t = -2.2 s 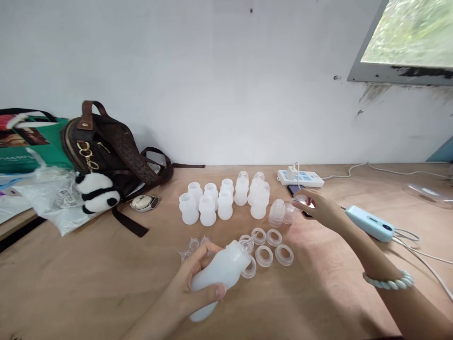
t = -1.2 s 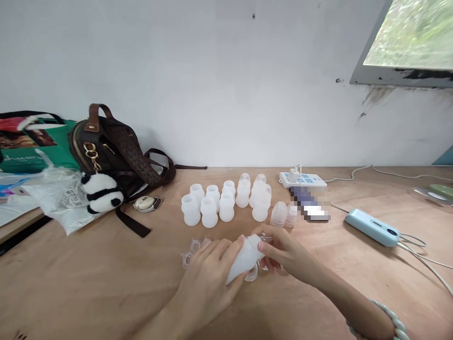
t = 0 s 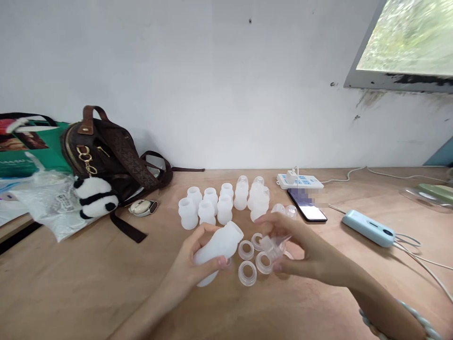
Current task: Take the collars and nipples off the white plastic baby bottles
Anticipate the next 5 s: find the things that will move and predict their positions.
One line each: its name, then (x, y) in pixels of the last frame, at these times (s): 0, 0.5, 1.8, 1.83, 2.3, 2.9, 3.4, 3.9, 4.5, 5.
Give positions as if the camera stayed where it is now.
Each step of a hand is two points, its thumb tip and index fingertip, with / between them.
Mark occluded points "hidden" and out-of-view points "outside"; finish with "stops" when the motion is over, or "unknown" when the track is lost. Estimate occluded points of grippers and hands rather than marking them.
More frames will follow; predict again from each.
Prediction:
white plastic baby bottle: (217, 250) (244, 219) (240, 207) stops
white plastic baby bottle: (260, 206) (260, 206) (260, 206) (260, 206) (260, 206) (258, 205) (257, 207) (250, 255) (234, 251) (215, 265)
clear screw collar: (271, 249) (257, 219) (249, 267) (256, 256) (290, 233) (250, 254) stops
clear screw collar: hidden hidden hidden hidden hidden hidden (275, 197) (265, 233) (251, 233) (234, 244)
clear silicone nipple: (280, 242) hidden (240, 280) (236, 282) (168, 247) (174, 253) stops
clear silicone nipple: hidden hidden hidden hidden hidden hidden hidden (271, 225) (258, 224) (242, 233)
clear dome bottle cap: (263, 193) (263, 193) (263, 193) (263, 193) (263, 193) (262, 193) (283, 193) (271, 226) (257, 223) (297, 207)
left hand: (231, 256)/(224, 239) (215, 244)/(208, 216) (242, 271)/(236, 281) (238, 269)/(231, 280) (169, 242)/(165, 252) (166, 240)/(171, 241) (199, 245)/(201, 229) (257, 265)/(248, 234) (246, 264)/(239, 247) (228, 275)/(223, 256)
right hand: (265, 264)/(253, 227) (247, 227)/(257, 227) (247, 284)/(244, 254) (255, 268)/(250, 244) (289, 241)/(279, 229) (256, 226)/(253, 227) (272, 191)/(282, 198) (265, 214)/(277, 231) (258, 219)/(260, 228) (289, 207)/(297, 201)

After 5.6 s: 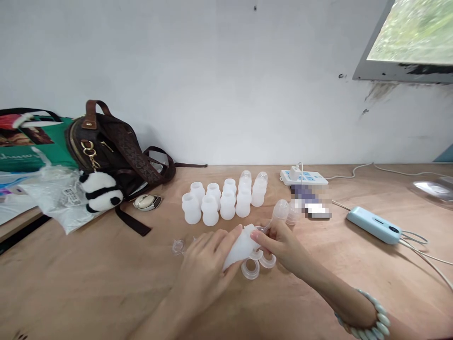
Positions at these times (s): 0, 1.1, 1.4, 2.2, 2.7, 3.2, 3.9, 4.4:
white plastic baby bottle: (240, 247) (232, 245) (255, 224) (261, 200) stops
clear screw collar: (256, 236) (262, 260) (281, 229) (276, 200) (245, 232) (240, 239) (287, 200) (270, 241)
clear silicone nipple: (264, 230) (270, 249) (289, 224) (285, 199) (253, 232) (247, 239) (215, 228) (168, 257)
left hand: (240, 252)/(242, 228) (248, 261)/(241, 231) (240, 259)/(234, 215) (231, 248)/(235, 232) (248, 230)/(250, 237) (250, 236)/(254, 246) (219, 227)/(211, 241) (166, 253)/(169, 258)
right hand: (247, 232)/(258, 246) (265, 288)/(248, 246) (274, 241)/(269, 231) (265, 207)/(271, 196) (243, 239)/(250, 230) (241, 249)/(239, 243) (292, 201)/(279, 199) (278, 249)/(265, 243)

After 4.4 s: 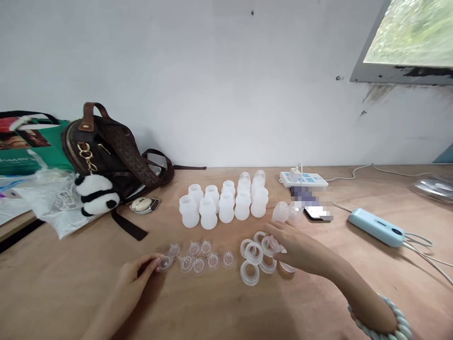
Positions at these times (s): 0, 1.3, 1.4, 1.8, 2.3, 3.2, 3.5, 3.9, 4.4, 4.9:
white plastic baby bottle: (243, 187) (205, 265) (194, 264) (215, 262) (244, 269) (224, 247) (233, 238) (243, 215) (241, 202) (241, 202)
clear screw collar: hidden (228, 240) (216, 238) (237, 237) (268, 250) (286, 226) (271, 242) (256, 212) (243, 211) (238, 259)
clear silicone nipple: hidden (236, 230) (223, 228) (245, 228) (260, 226) (295, 222) (282, 242) (267, 225) (253, 210) (250, 258)
clear dome bottle cap: (245, 178) (340, 186) (320, 190) (292, 207) (298, 212) hidden hidden hidden hidden hidden
left hand: (163, 258)/(166, 264) (207, 270)/(203, 260) (199, 270)/(193, 259) (219, 269)/(212, 249) (242, 277)/(243, 253) (222, 242)/(230, 248) (240, 251)/(235, 230) (223, 236)/(220, 215) (228, 232)/(231, 226) (247, 256)/(249, 252)
right hand: (279, 254)/(265, 247) (343, 177)/(338, 188) (324, 188)/(322, 184) (283, 207)/(284, 204) (255, 230)/(265, 254) (275, 243)/(269, 211) (259, 254)/(258, 244) (245, 221)/(254, 218) (232, 219)/(244, 210) (236, 280)/(233, 248)

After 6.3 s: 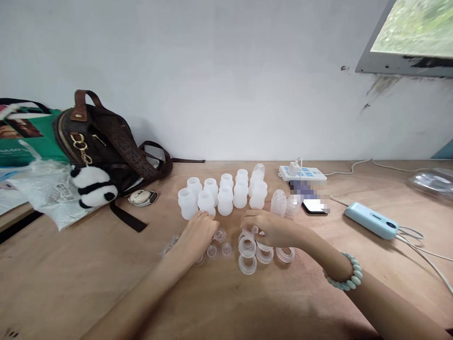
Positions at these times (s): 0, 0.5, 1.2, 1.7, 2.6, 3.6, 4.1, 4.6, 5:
white plastic baby bottle: (256, 179) (255, 180) (244, 211) (256, 244) (221, 237) (236, 238) (243, 221) (251, 201) (253, 197)
clear screw collar: hidden hidden (261, 196) (278, 213) (241, 221) (259, 224) (275, 223) (269, 210) (265, 201)
clear silicone nipple: hidden hidden (271, 189) (287, 203) (251, 215) (270, 220) (286, 223) (274, 226) (265, 229)
clear dome bottle cap: (259, 170) (259, 169) (272, 189) (288, 203) (291, 197) stops
left hand: (207, 228)/(212, 239) (204, 231)/(217, 234) (245, 227)/(240, 197) (274, 237)/(279, 245) (222, 244)/(222, 218) (237, 247)/(238, 220) (239, 247)/(229, 201) (226, 232)/(227, 209) (232, 228)/(236, 224)
right hand: (257, 233)/(244, 237) (264, 184)/(259, 182) (264, 185)/(273, 193) (284, 188)/(290, 208) (286, 197)/(285, 198) (254, 228)/(252, 220) (262, 233)/(267, 231) (252, 205)/(259, 208) (245, 208)/(257, 199)

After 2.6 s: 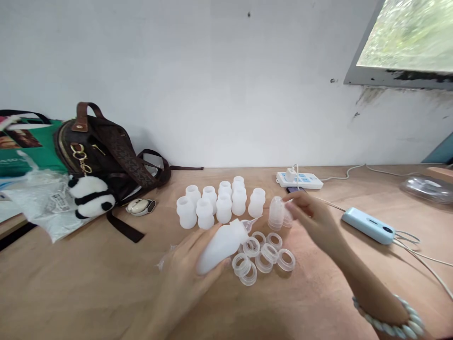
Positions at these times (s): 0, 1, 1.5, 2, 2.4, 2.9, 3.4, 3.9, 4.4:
white plastic baby bottle: (221, 246) (235, 247) (242, 230) (249, 208) (252, 204) stops
clear screw collar: (241, 230) (258, 232) (274, 231) (267, 218) (263, 209) (242, 237) (289, 199) (292, 236) (287, 239)
clear silicone nipple: (250, 223) (268, 227) (284, 231) (273, 234) (264, 237) (252, 241) (220, 240) (193, 234) (180, 240)
left hand: (222, 253)/(222, 227) (237, 256)/(238, 228) (238, 256)/(228, 209) (226, 241)/(226, 217) (231, 237)/(235, 232) (245, 233)/(247, 238) (226, 231)/(219, 241) (193, 228)/(192, 238) (178, 230)/(181, 237)
right hand: (283, 204)/(283, 205) (253, 236)/(251, 228) (261, 241)/(266, 239) (251, 213)/(258, 215) (244, 216)/(256, 207) (240, 246)/(244, 240) (292, 202)/(284, 192) (295, 242)/(283, 230) (292, 240)/(287, 238)

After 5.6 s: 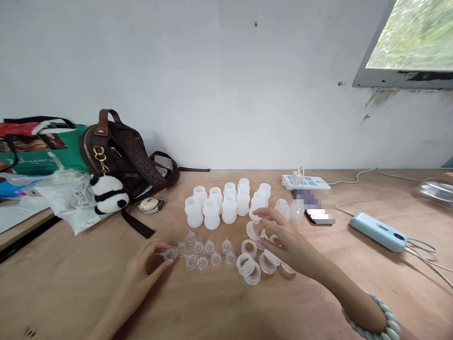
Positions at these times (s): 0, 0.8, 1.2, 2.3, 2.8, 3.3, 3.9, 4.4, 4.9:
white plastic baby bottle: (194, 212) (194, 212) (194, 212) (194, 212) (184, 208) (217, 245) (234, 244) (229, 259) (241, 243)
clear screw collar: (255, 231) (240, 228) (238, 230) (246, 238) (253, 226) (250, 229) (257, 234) (256, 242) (258, 237)
clear silicone nipple: (170, 254) (241, 227) (239, 229) (257, 233) (264, 223) (261, 228) (264, 228) (266, 234) (265, 230)
left hand: (170, 258)/(166, 252) (245, 231)/(238, 220) (245, 234)/(240, 222) (244, 245)/(229, 215) (190, 207)/(182, 196) (226, 231)/(233, 236) (236, 252)/(238, 233) (238, 243)/(239, 250) (231, 254)/(243, 237)
right hand: (260, 237)/(260, 242) (244, 237)/(242, 223) (246, 238)/(239, 235) (241, 251)/(237, 226) (247, 236)/(247, 214) (258, 231)/(245, 224) (262, 218)/(256, 247) (252, 252)/(248, 237) (253, 219)/(248, 240)

